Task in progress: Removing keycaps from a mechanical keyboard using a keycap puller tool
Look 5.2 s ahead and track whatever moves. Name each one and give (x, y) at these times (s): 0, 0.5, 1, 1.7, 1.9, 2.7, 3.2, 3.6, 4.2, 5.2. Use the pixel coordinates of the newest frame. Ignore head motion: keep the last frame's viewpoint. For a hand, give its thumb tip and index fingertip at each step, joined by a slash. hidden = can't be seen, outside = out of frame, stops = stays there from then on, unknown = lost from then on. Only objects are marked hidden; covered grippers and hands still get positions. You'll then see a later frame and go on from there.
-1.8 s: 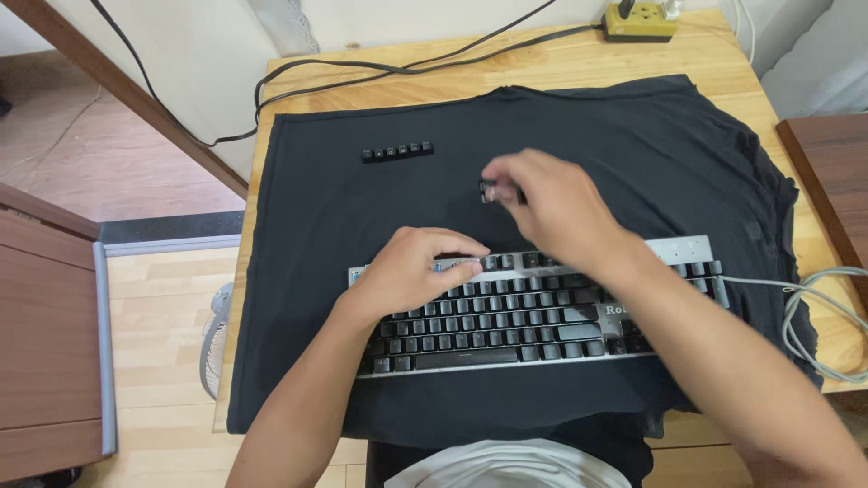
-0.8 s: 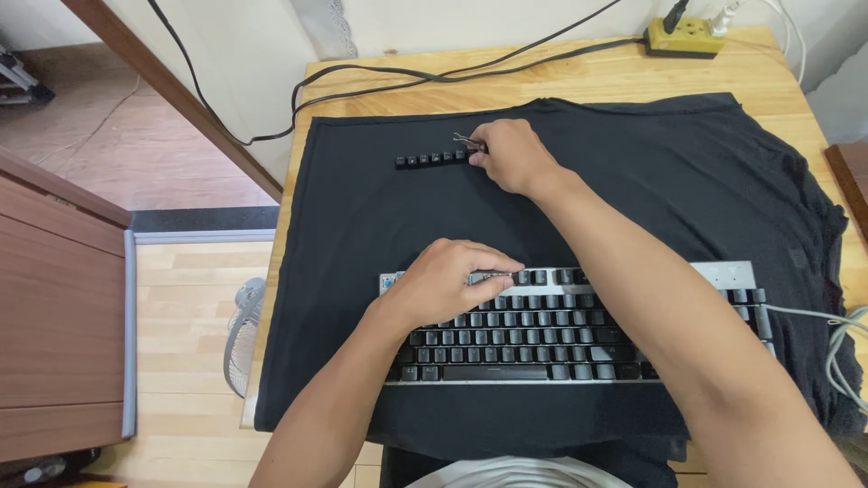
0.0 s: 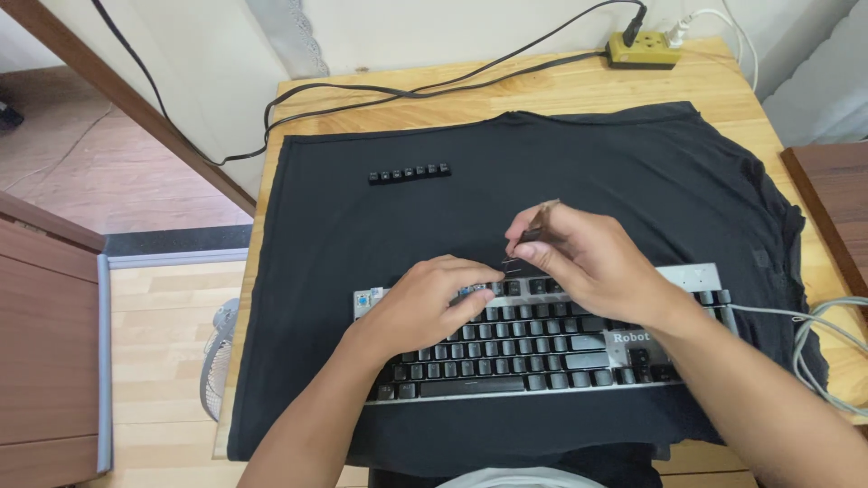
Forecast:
keycap puller: (530, 233) (504, 283) (495, 279) (517, 265) (518, 264) (520, 282) (534, 229) (458, 151) (453, 160) (529, 260)
black keycap: (496, 289) hidden hidden (494, 275) (491, 276) (485, 269) (499, 219) (457, 164) (453, 168) (459, 163)
left hand: (491, 292)/(504, 275) (485, 292)/(498, 279) (477, 291)/(495, 280) (499, 298)/(496, 267) (501, 293)/(495, 272) (481, 285)/(484, 251) (496, 296)/(511, 285) stops
right hand: (522, 246)/(507, 240) (498, 287)/(492, 285) (488, 284)/(494, 283) (498, 268)/(493, 268) (498, 269)/(499, 272) (493, 279)/(486, 264) (503, 225)/(495, 210) (465, 166)/(471, 167) (460, 171)/(458, 156) (524, 273)/(516, 259)

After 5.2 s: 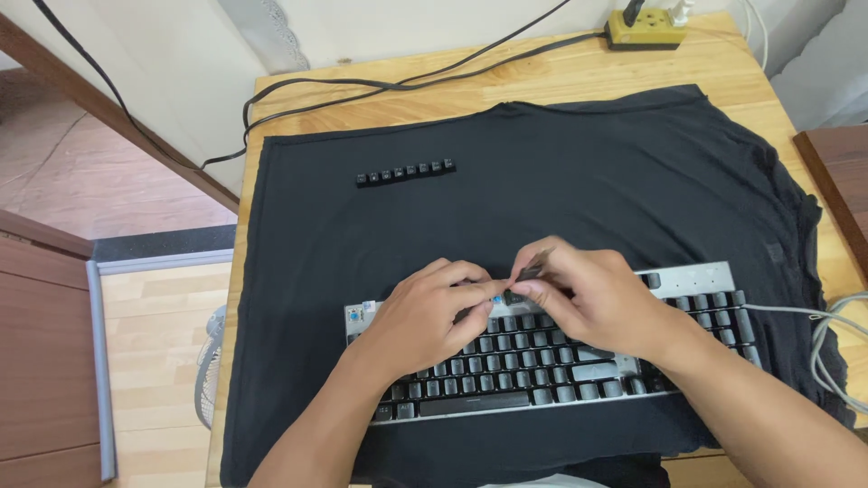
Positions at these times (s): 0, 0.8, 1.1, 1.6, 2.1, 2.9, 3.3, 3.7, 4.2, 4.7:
keycap puller: (530, 270) (524, 287) (527, 289) (541, 308) (532, 305) (540, 314) (542, 305) (553, 196) (474, 150) (463, 152)
black keycap: (514, 294) hidden hidden (504, 300) (500, 300) (495, 290) (511, 278) (519, 193) (467, 161) (459, 162)
left hand: (489, 304)/(507, 291) (490, 304)/(500, 295) (491, 302)/(502, 293) (504, 322)/(510, 282) (506, 316)/(506, 293) (487, 301)/(493, 280) (493, 306)/(498, 244) (500, 316)/(522, 301) (497, 313)/(516, 300) (498, 313)/(515, 297)
right hand: (526, 285)/(517, 270) (515, 293)/(515, 292) (516, 291)/(504, 292) (507, 297)/(506, 297) (509, 300)/(504, 298) (507, 296)/(498, 281) (516, 283)/(505, 268) (530, 206)/(521, 183) (475, 164)/(473, 154) (467, 166)/(466, 159)

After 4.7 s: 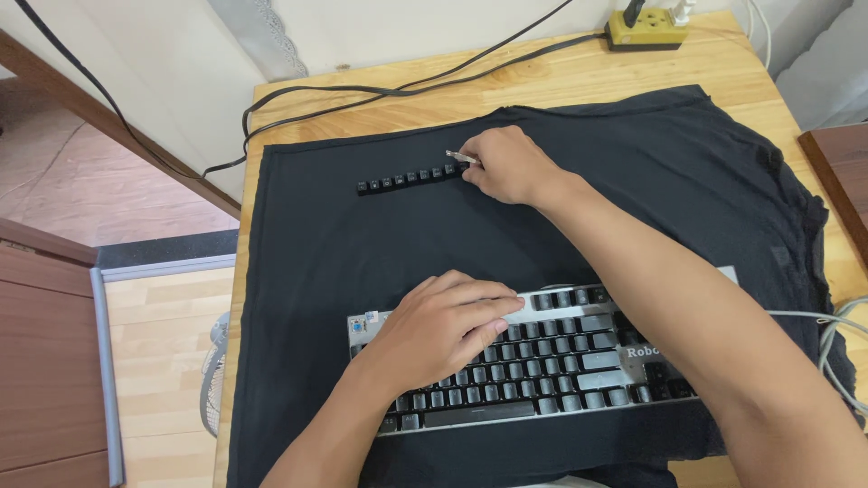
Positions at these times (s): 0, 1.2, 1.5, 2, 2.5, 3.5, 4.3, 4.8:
keycap puller: (465, 159) (591, 254) (561, 297) (561, 283) (555, 290) (573, 292) (572, 298) (584, 288)
black keycap: (544, 301) (544, 301) hidden hidden hidden (535, 304) (525, 293) (550, 271)
left hand: (503, 323)/(520, 307) (526, 314)/(542, 288) (531, 315)/(544, 293) (503, 308)/(530, 291) (505, 308)/(530, 297) (538, 318)/(534, 294) (523, 304)/(521, 284) (523, 306)/(520, 256)
right hand: (469, 173)/(468, 165) (569, 275)/(562, 257) (549, 307)/(535, 301) (548, 298)/(550, 294) (544, 296)/(542, 302) (548, 292)/(536, 295) (580, 285)/(568, 309) (555, 271)/(545, 261)

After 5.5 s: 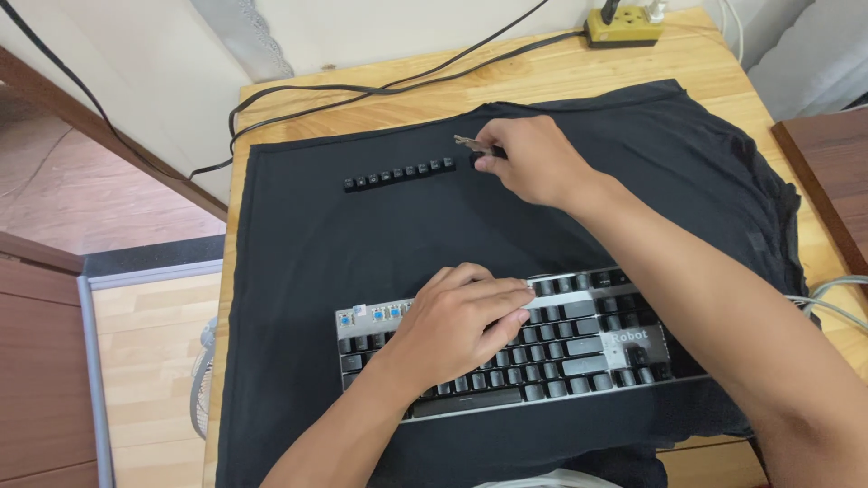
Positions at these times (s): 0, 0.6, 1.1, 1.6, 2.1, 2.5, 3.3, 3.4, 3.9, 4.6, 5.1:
keycap puller: (479, 146) (464, 151) (475, 145) (586, 210) (575, 266) (571, 283) (545, 302) (560, 285) (553, 284) (601, 273) (569, 292)
black keycap: (479, 160) (459, 160) stops
left hand: (522, 314)/(535, 297) (523, 311)/(531, 295) (527, 318)/(536, 292) (529, 318)/(531, 284) (524, 314)/(528, 288) (523, 313)/(528, 287) (524, 313)/(526, 290) (525, 312)/(530, 288) (528, 317)/(537, 303) (525, 313)/(530, 305) (544, 306)/(521, 293)
right hand: (481, 164)/(481, 150) (465, 165)/(466, 150) (468, 168)/(468, 143) (579, 230)/(584, 222) (560, 278)/(554, 270) (551, 293)/(544, 269) (539, 295)/(533, 300) (547, 288)/(535, 290) (547, 289)/(539, 284) (573, 277)/(558, 274) (548, 303)/(541, 287)

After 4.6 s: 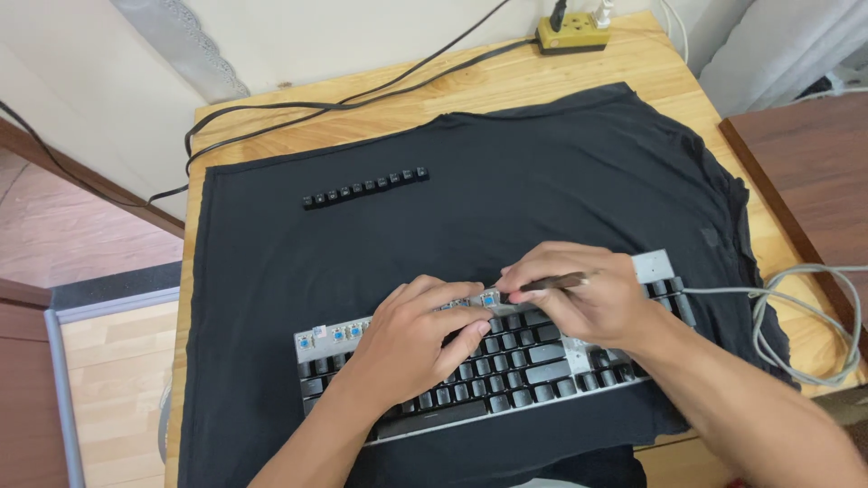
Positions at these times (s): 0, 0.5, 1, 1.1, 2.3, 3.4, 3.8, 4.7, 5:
keycap puller: (548, 283) (518, 304) (513, 296) (517, 290) (527, 310) (438, 146) (435, 149) (564, 208) (567, 235)
black keycap: hidden (484, 305) (478, 311) (486, 308) (475, 300) (433, 171) stops
left hand: (482, 327)/(488, 318) (499, 319)/(476, 307) (488, 318)/(476, 307) (484, 316)/(477, 302) (471, 310)/(467, 292) (475, 323)/(486, 315) (475, 324)/(486, 317) (511, 306)/(522, 287) (496, 299)/(510, 290)
right hand: (520, 289)/(507, 287) (497, 318)/(491, 300) (493, 310)/(485, 304) (493, 301)/(483, 299) (483, 313)/(482, 292) (441, 175)/(442, 164) (438, 175)/(437, 162) (548, 234)/(537, 211) (543, 251)/(533, 244)

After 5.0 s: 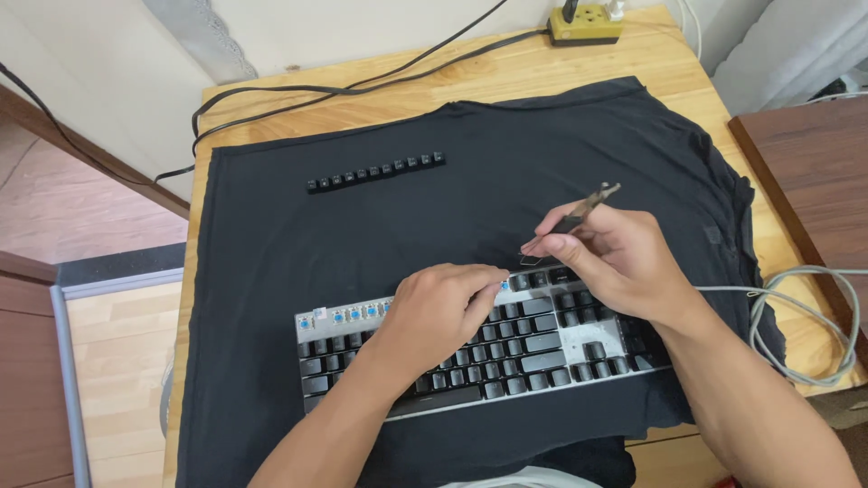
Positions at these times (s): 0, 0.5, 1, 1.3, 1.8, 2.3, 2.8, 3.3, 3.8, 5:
keycap puller: (568, 224) (545, 273) (519, 298) (537, 267) (538, 276) (552, 270) (557, 273) (560, 253) (553, 285) (445, 139)
black keycap: (519, 282) (519, 282) hidden hidden hidden hidden (511, 279) (511, 271) (511, 273) (449, 154)
left hand: (495, 285)/(509, 277) (491, 287)/(507, 275) (491, 288)/(507, 276) (495, 285)/(510, 273) (494, 285)/(509, 275) (492, 287)/(505, 278) (517, 297)/(509, 266) (508, 287)/(509, 264) (502, 281)/(500, 273) (511, 305)/(521, 284)
right hand: (543, 239)/(533, 232) (519, 289)/(511, 276) (518, 292)/(503, 295) (521, 278)/(515, 282) (524, 279)/(518, 286) (528, 278)/(524, 286) (523, 275)/(518, 276) (531, 254)/(533, 261) (517, 277)/(511, 263) (456, 158)/(457, 153)

